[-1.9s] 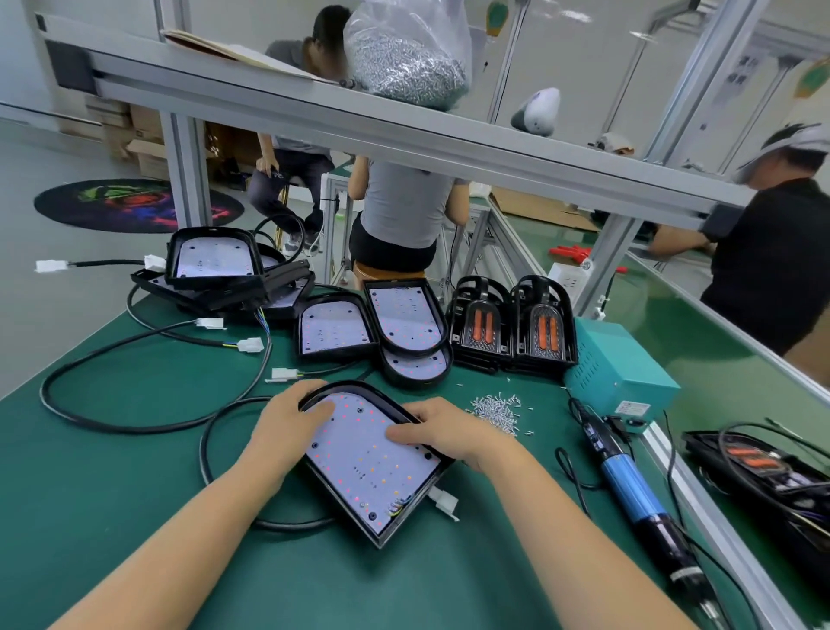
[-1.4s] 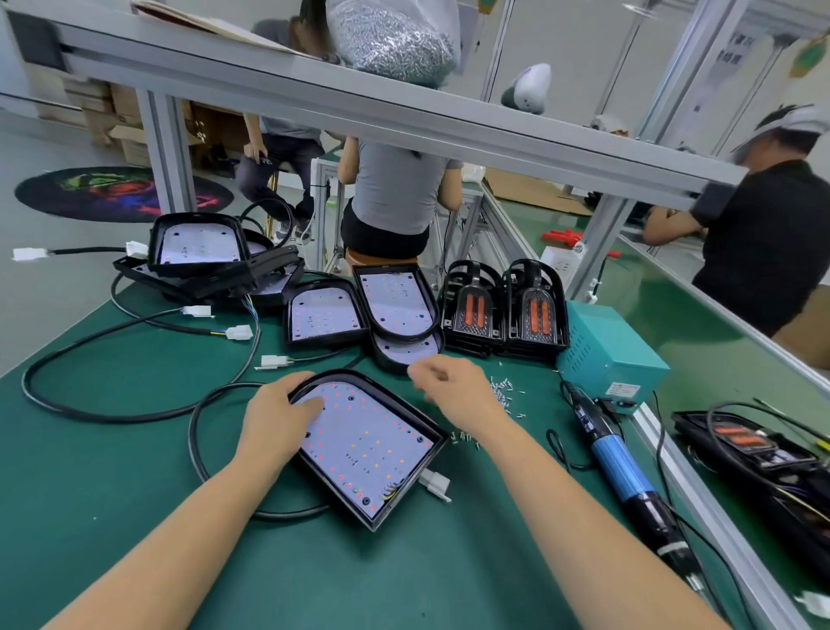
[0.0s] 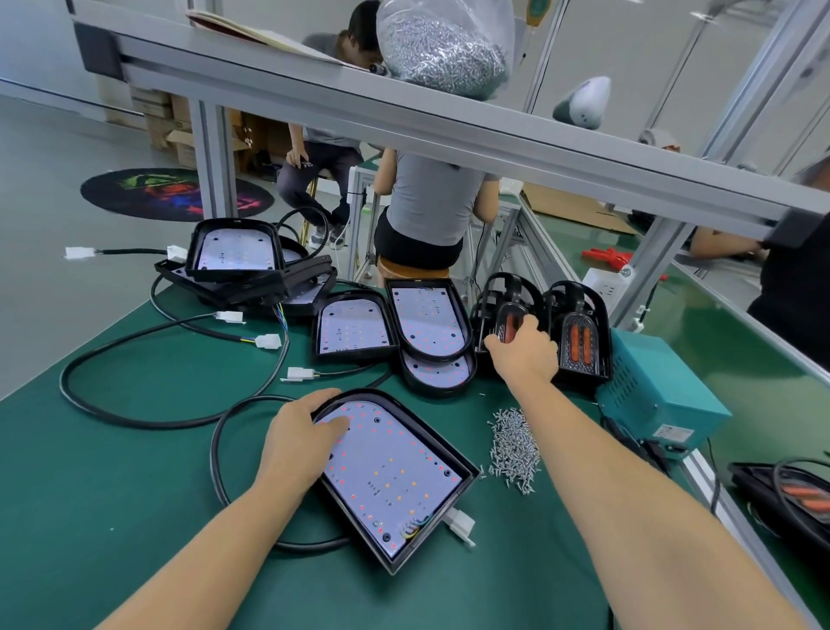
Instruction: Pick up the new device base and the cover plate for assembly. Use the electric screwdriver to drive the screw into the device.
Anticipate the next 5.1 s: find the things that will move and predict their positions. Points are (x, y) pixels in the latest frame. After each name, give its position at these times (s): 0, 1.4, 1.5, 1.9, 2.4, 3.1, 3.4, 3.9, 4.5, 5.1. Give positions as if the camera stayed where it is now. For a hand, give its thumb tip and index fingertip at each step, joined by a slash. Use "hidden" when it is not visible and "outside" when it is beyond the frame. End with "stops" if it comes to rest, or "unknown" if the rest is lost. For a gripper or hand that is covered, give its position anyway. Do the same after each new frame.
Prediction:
black device base with white LED board and cable: (388, 473) (370, 473) (373, 474) (380, 476) (391, 481) stops
black cover plate with two orange strips: (508, 322) (385, 471) (389, 472) (392, 476) (405, 487) stops
blue and black electric screwdriver: (635, 448) (635, 448) (635, 448) (635, 448) (635, 448) (667, 522) (664, 519) (687, 508) (673, 439) (666, 377)
small silver screw: hidden hidden hidden hidden hidden hidden hidden hidden (492, 397) (440, 437)
left hand: (342, 421)/(340, 391) (335, 396)/(348, 399) (333, 401)/(349, 400) (326, 399)/(339, 398) (481, 410)/(488, 417) (472, 465)/(484, 465) (473, 464)/(477, 460) (477, 459)/(480, 458) (488, 390)/(492, 386) (430, 448)/(437, 445)
right hand: (491, 336)/(526, 327) (387, 513)/(391, 441) (391, 511)/(394, 442) (389, 518)/(401, 453) (503, 467)/(493, 444) (657, 525)/(672, 502) (648, 529)/(670, 499) (658, 519)/(671, 506) (629, 411)/(637, 387) (650, 329)/(665, 316)

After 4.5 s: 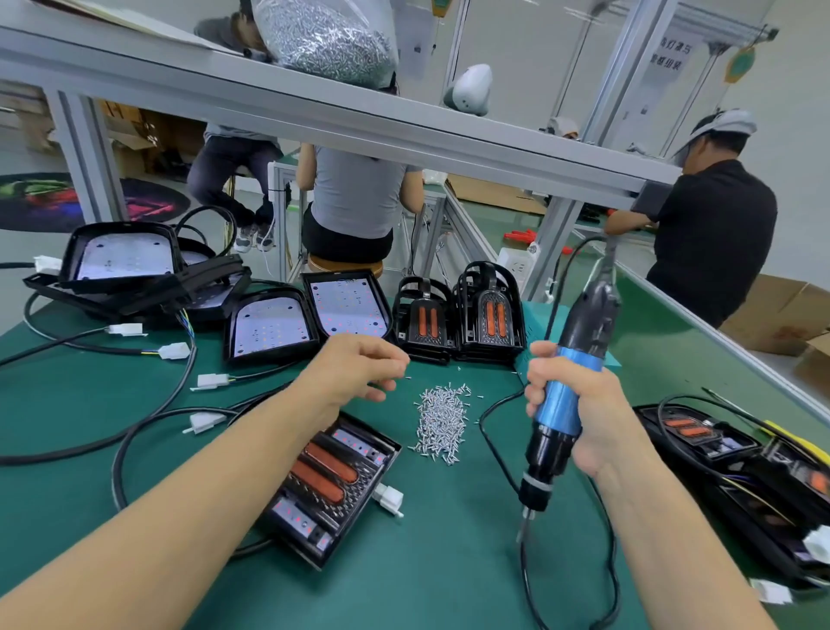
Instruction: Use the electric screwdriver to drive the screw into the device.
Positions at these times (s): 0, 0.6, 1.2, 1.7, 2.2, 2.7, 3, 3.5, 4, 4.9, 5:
black device base with white LED board and cable: (315, 477) (315, 477) (315, 477) (315, 477) (325, 471) stops
blue and black electric screwdriver: (567, 392) (532, 337) (486, 328) (487, 337) (436, 335) (368, 331) (357, 332) (349, 332) (320, 326) (351, 335) (344, 334)
small silver screw: (407, 377) (349, 421) (321, 417) (317, 404) (306, 413) (268, 431) (271, 430) (271, 428) (267, 428) (279, 427) (279, 426)
left hand: (403, 371)/(406, 367) (339, 433)/(348, 430) (321, 424)/(334, 419) (313, 414)/(326, 408) (229, 405)/(208, 409) (282, 413)/(225, 448) (281, 413)/(228, 443) (281, 412)/(226, 444) (288, 409)/(243, 431) (284, 407)/(245, 427) (282, 408)/(246, 425)
right hand: (525, 372)/(530, 349) (519, 293)/(531, 280) (484, 284)/(498, 266) (486, 291)/(503, 279) (428, 305)/(452, 286) (363, 309)/(380, 288) (351, 309)/(372, 289) (346, 310)/(364, 288) (320, 306)/(317, 291) (339, 314)/(362, 288) (336, 305)/(354, 294)

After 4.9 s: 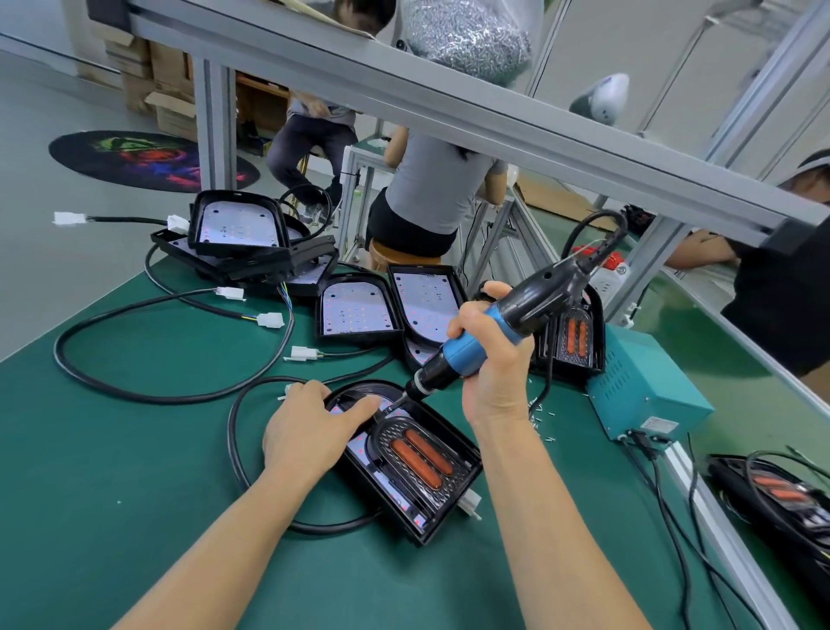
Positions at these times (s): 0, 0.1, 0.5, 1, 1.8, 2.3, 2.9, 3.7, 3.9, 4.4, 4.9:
black cover plate with two orange strips: (414, 455) (414, 456) (416, 456) (415, 456) (441, 459) stops
blue and black electric screwdriver: (482, 339) (477, 337) (460, 323) (483, 335) (699, 422) (735, 451) (731, 450) (729, 452) stops
left hand: (374, 392)/(333, 403) (372, 393)/(333, 402) (374, 391)/(335, 409) (374, 392)/(334, 405) (486, 395)/(491, 401) (482, 457)/(482, 435) (473, 423)/(486, 430) (478, 425)/(482, 430) (475, 421)/(478, 423) (473, 422)/(483, 417) (487, 430)/(493, 435)
right hand: (456, 314)/(480, 291) (455, 304)/(473, 296) (437, 298)/(450, 298) (461, 306)/(478, 291) (687, 382)/(716, 373) (723, 408)/(753, 404) (716, 407)/(745, 399) (712, 408)/(743, 398) stops

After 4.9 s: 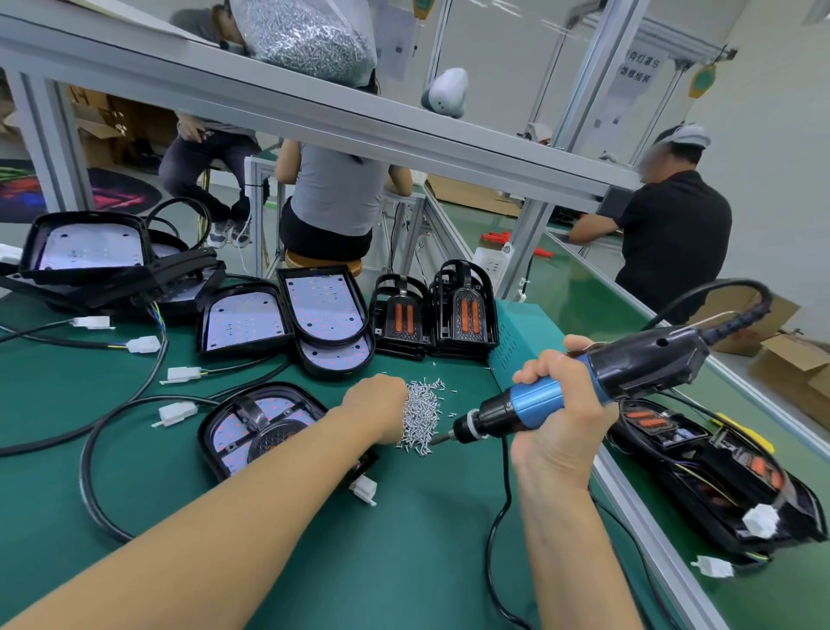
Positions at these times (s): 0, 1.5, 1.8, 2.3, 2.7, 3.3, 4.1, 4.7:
black cover plate with two orange strips: (288, 446) (287, 469) (294, 466) (301, 466) (304, 463) (299, 453) stops
blue and black electric screwdriver: (556, 394) (454, 385) (444, 379) (434, 379) (508, 386) (556, 417) (538, 409) (557, 395)
left hand: (384, 417)/(388, 420) (316, 426)/(322, 437) (323, 417)/(332, 426) (325, 419)/(334, 428) (328, 418)/(336, 426) (388, 418)/(395, 428) (392, 424)/(404, 421) (381, 415)/(390, 408)
right hand: (540, 356)/(564, 345) (436, 352)/(453, 333) (427, 347)/(441, 328) (417, 344)/(423, 346) (490, 344)/(518, 323) (544, 378)/(568, 364) (529, 369)/(551, 357) (552, 353)/(568, 336)

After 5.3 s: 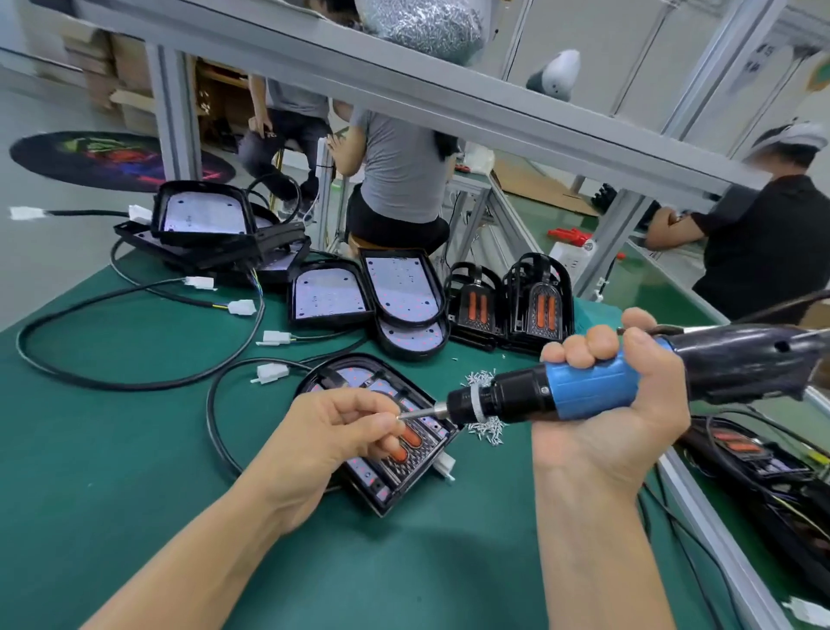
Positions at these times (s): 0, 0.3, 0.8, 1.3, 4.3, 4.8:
blue and black electric screwdriver: (604, 381) (562, 394) (491, 414) (472, 415) hidden (588, 377)
small silver screw: (401, 417) (389, 449) (373, 487) (368, 494) hidden hidden
small silver screw: hidden hidden hidden hidden (484, 375) (387, 410)
left hand: (393, 424)/(398, 425) (360, 429)/(370, 417) (359, 447)/(371, 454) (363, 445)/(373, 449) (469, 369)/(479, 376) (372, 410)/(375, 405)
right hand: (615, 339)/(622, 322) (562, 352)/(574, 332) (465, 373)/(488, 350) (453, 376)/(462, 370) unknown

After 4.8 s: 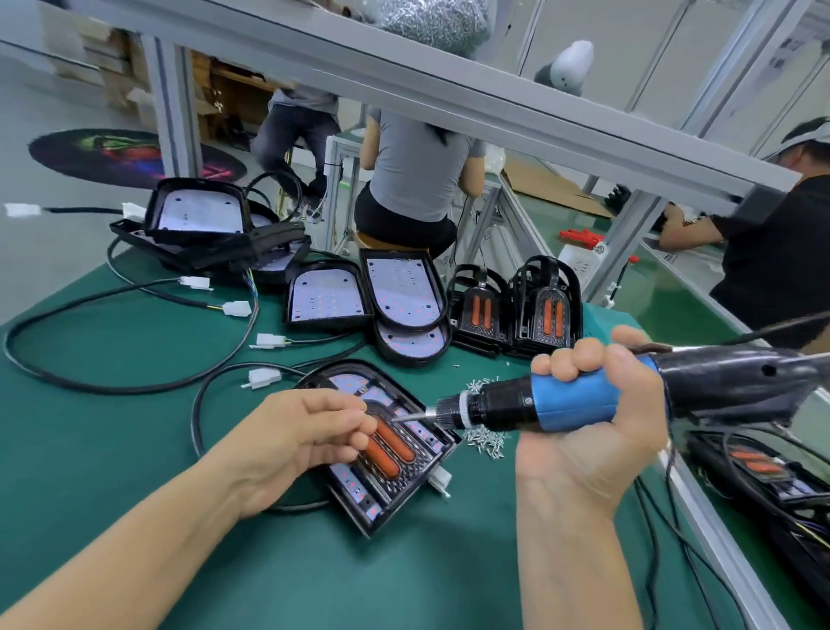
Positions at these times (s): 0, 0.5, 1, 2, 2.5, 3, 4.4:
black device base with white LED board and cable: (371, 442) (371, 442) (355, 447) (368, 444) stops
black cover plate with two orange strips: (381, 442) (381, 442) (363, 442) (380, 450) (380, 450) (380, 450) (378, 439)
blue and black electric screwdriver: (591, 396) (468, 373) (384, 366) (595, 428) (635, 443) (672, 457) (497, 450)
small silver screw: (377, 422) (311, 428) (286, 432) hidden hidden hidden hidden
left hand: (360, 423)/(365, 416) (285, 423)/(288, 427) (297, 414)/(310, 412) (421, 372)/(431, 371) (459, 399)/(468, 414) (473, 387)/(482, 394) (350, 470)/(361, 476)
right hand: (593, 356)/(612, 338) (457, 332)/(479, 312) (369, 325)/(384, 310) (576, 368)/(594, 355) unknown

